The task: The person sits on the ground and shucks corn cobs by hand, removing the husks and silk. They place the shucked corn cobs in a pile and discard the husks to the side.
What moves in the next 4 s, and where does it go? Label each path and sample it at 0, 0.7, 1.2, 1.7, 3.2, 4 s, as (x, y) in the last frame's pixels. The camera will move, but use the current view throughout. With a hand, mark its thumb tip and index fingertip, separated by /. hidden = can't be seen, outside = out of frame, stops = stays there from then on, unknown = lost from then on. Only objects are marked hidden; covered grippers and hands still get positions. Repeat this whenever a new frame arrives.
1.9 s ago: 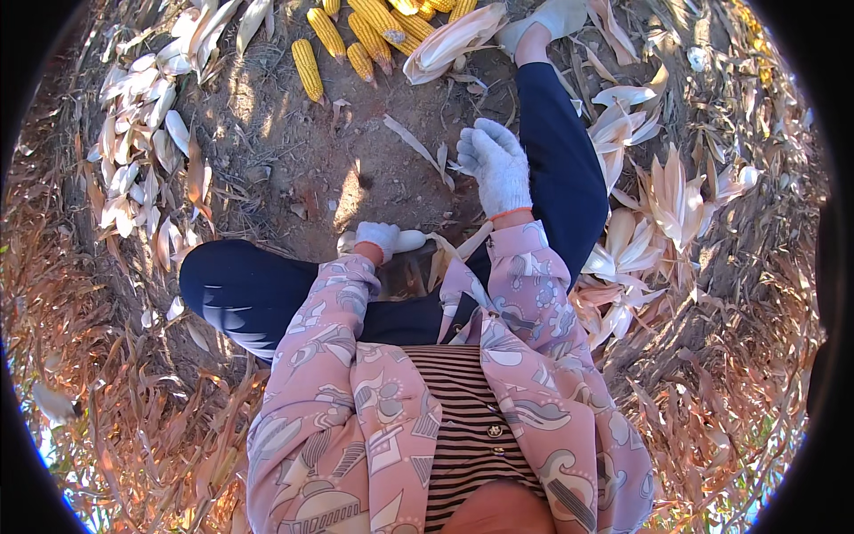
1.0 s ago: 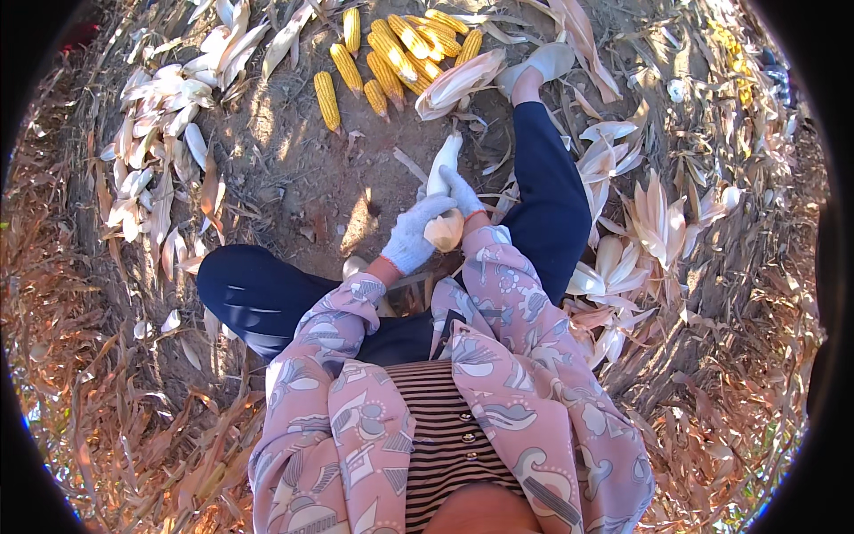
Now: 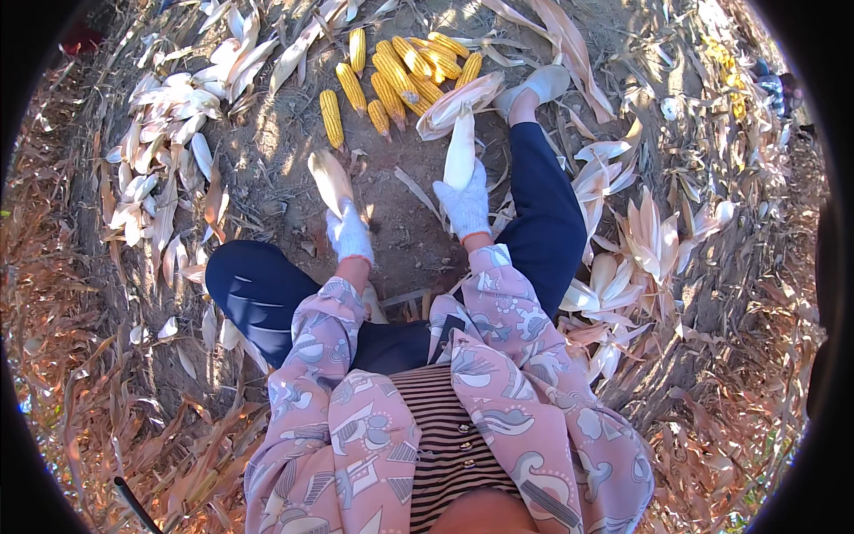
ear of corn in pale husk: (460, 151) (423, 178) (420, 205) (442, 202) (448, 212) (436, 224)
tan corn husk leaf: (331, 182) (252, 233) (200, 274) stops
left hand: (346, 198)/(349, 206) (399, 195)/(401, 192) (419, 196)/(429, 201) (447, 218)/(430, 202) (443, 230)/(433, 211) (438, 224)/(434, 217)
right hand: (439, 185)/(472, 158) (409, 220)/(431, 182) (459, 190)/(452, 189) (465, 179)/(465, 170) (472, 180)/(463, 182) (459, 190)/(461, 191)

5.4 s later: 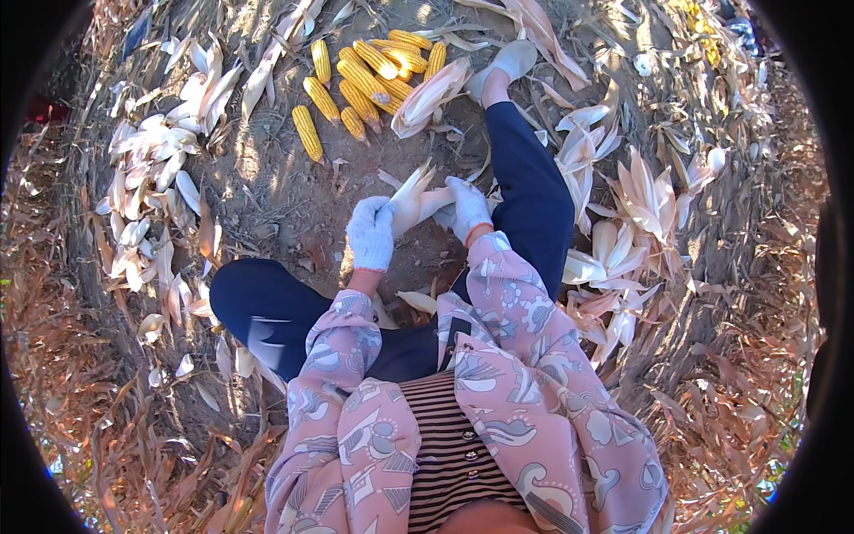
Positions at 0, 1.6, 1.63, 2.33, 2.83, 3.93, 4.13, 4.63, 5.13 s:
ear of corn in pale husk: (398, 207) (438, 189) (435, 186) (395, 279) stops
broad cream corn husk leaf: (430, 203) (403, 197) (399, 197) (415, 203) (415, 196) (391, 179) (376, 175) (404, 194) (360, 168)
left hand: (387, 208)/(386, 204) (411, 216)/(423, 222) (403, 211)/(419, 217) (387, 204)/(394, 212) (393, 220)/(389, 213) (350, 194)/(346, 188) (348, 194)/(346, 190) (372, 203)/(365, 201) (338, 192)/(334, 192)
right hand: (450, 182)/(445, 183) (437, 179)/(420, 186) (435, 180)/(424, 182) (424, 205)/(424, 198) (425, 198)/(431, 193) (399, 222)/(406, 209) (398, 227)/(409, 213) (437, 174)/(431, 170) (452, 166)/(459, 162)

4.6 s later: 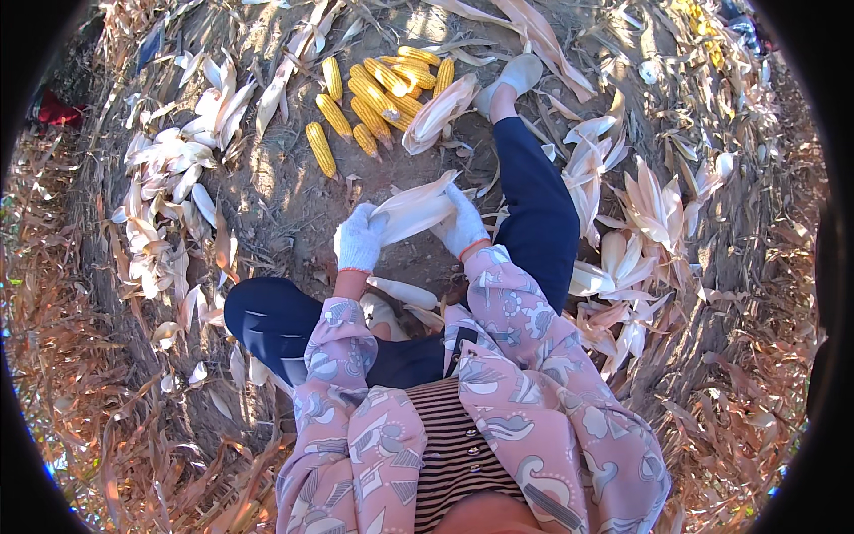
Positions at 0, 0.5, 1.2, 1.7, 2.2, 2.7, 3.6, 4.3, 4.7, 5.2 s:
broad cream corn husk leaf: (415, 210) (372, 184) (368, 146) (332, 148) (384, 175) hidden hidden hidden hidden hidden
bundle of stacked corn husks: (439, 115) (439, 115) (439, 115) (443, 78) (407, 137) (415, 185) (485, 176) (471, 168) (439, 204) (429, 214)
pinkish cupped corn husk leaf: hidden hidden hidden (415, 127) (415, 127) (415, 127) (415, 127) (408, 128) (353, 185) (405, 197)
left hand: (384, 219)/(377, 216) (351, 208)/(347, 208) (358, 173)/(361, 172) (334, 176)/(337, 175) (367, 179)/(362, 178) (376, 189)/(380, 187) (405, 207)/(403, 199) (377, 149)/(373, 147) (323, 191)/(321, 191) (391, 224)/(387, 223)
right hand: (447, 190)/(440, 186) (461, 181)/(469, 178) (457, 98)/(467, 116) (465, 76)/(465, 70) (438, 112)/(429, 104) (435, 173)/(432, 157) (501, 164)/(519, 139) (486, 162)/(492, 144) (454, 188)/(451, 164) (438, 196)/(440, 179)

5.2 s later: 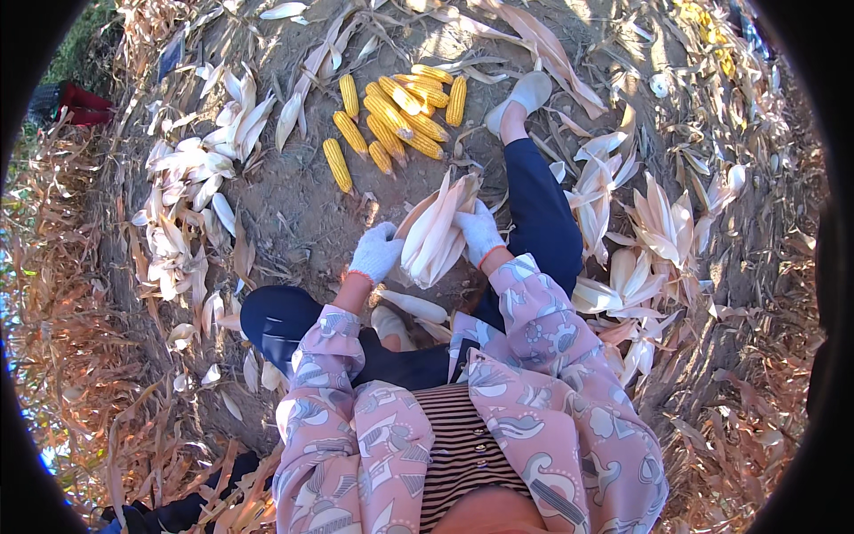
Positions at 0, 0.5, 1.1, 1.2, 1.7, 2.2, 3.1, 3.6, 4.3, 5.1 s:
ear of corn in pale husk: (416, 306) (416, 306) (416, 306) (416, 306) (416, 306) (416, 306) (416, 306) (416, 306) (421, 308) (403, 248)
bundle of stacked corn husks: (439, 231) (437, 236) (438, 229) (421, 213) (446, 140) (455, 137) stops
left hand: (403, 240)/(399, 238) (412, 241)/(417, 240) (432, 240)/(413, 219) (422, 226)/(404, 206) (434, 146)/(422, 129) (447, 137)/(437, 122) (448, 141)/(448, 142) (450, 122)/(448, 119) (416, 306)/(418, 302) (373, 238)/(369, 216)
right hand: (448, 214)/(451, 197) (444, 217)/(452, 200) (441, 216)/(473, 190) (443, 209)/(476, 187) (434, 213)/(440, 194) (434, 215)/(435, 199) (437, 214)/(435, 199) (439, 208)/(439, 193) (566, 359)/(536, 352) (420, 273)/(417, 256)

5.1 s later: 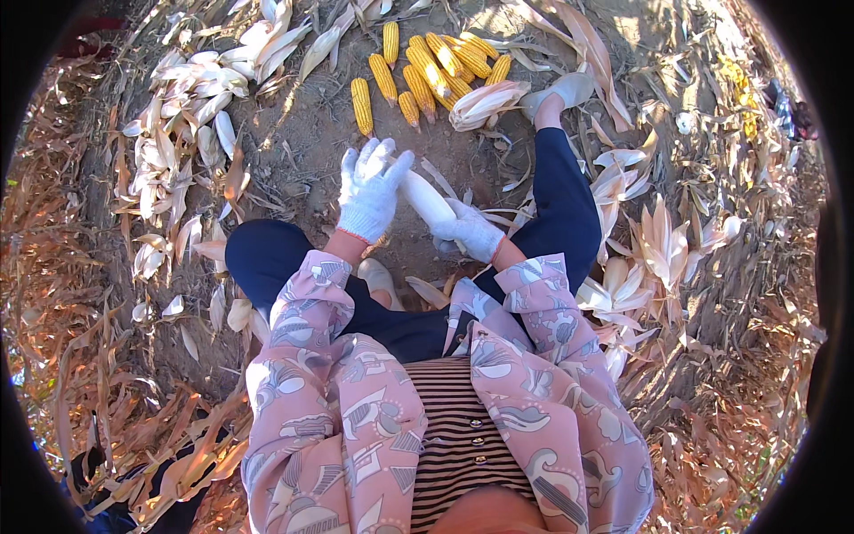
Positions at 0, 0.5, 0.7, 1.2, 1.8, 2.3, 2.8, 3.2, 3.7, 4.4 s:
ear of corn in pale husk: (426, 199) (410, 202) (406, 209) (399, 221) (416, 214) (416, 215) (396, 210) (406, 204) (416, 211) (405, 201)
left hand: (394, 183)/(398, 159) (400, 181)/(404, 175) (401, 180)/(404, 177) (381, 184)/(393, 179) (396, 205)/(420, 182) (412, 202)/(413, 190) (380, 187)/(396, 183) (399, 196)/(406, 189) (409, 203)/(412, 184) (398, 200)/(402, 195)
right hand: (435, 230)/(431, 212) (414, 244)/(436, 208) (407, 246)/(430, 206) (446, 205)/(429, 214) (451, 209)/(413, 227) (442, 212)/(414, 230) (405, 242)/(425, 211) (422, 224)/(428, 211) (436, 217)/(427, 218) (414, 230)/(434, 204)

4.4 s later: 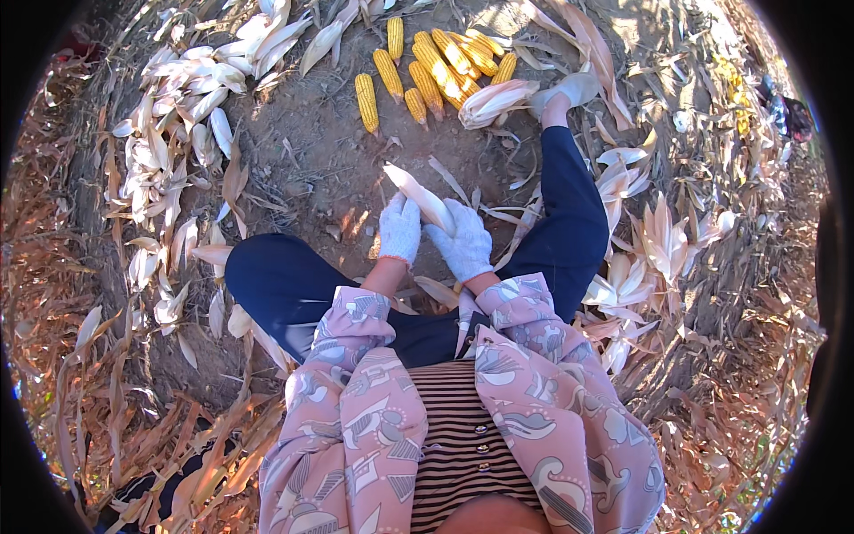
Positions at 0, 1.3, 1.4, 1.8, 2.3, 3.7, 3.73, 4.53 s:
ear of corn in pale husk: (423, 200) (429, 214) (427, 216) (426, 215) (435, 225) (446, 225) (453, 224) (445, 219)
left hand: (413, 199)/(415, 193) (413, 190)/(413, 188) (411, 192)/(412, 188) (400, 196)/(408, 192) (412, 208)/(413, 197) (423, 219)/(426, 209) (428, 221)/(432, 212) (452, 235)/(436, 208)
right hand: (430, 229)/(449, 203) (421, 252)/(435, 221) (422, 256)/(438, 223) (428, 247)/(446, 212) (437, 236)/(450, 203) (462, 204)/(465, 203) (474, 201)/(474, 202) (472, 201)/(460, 204)

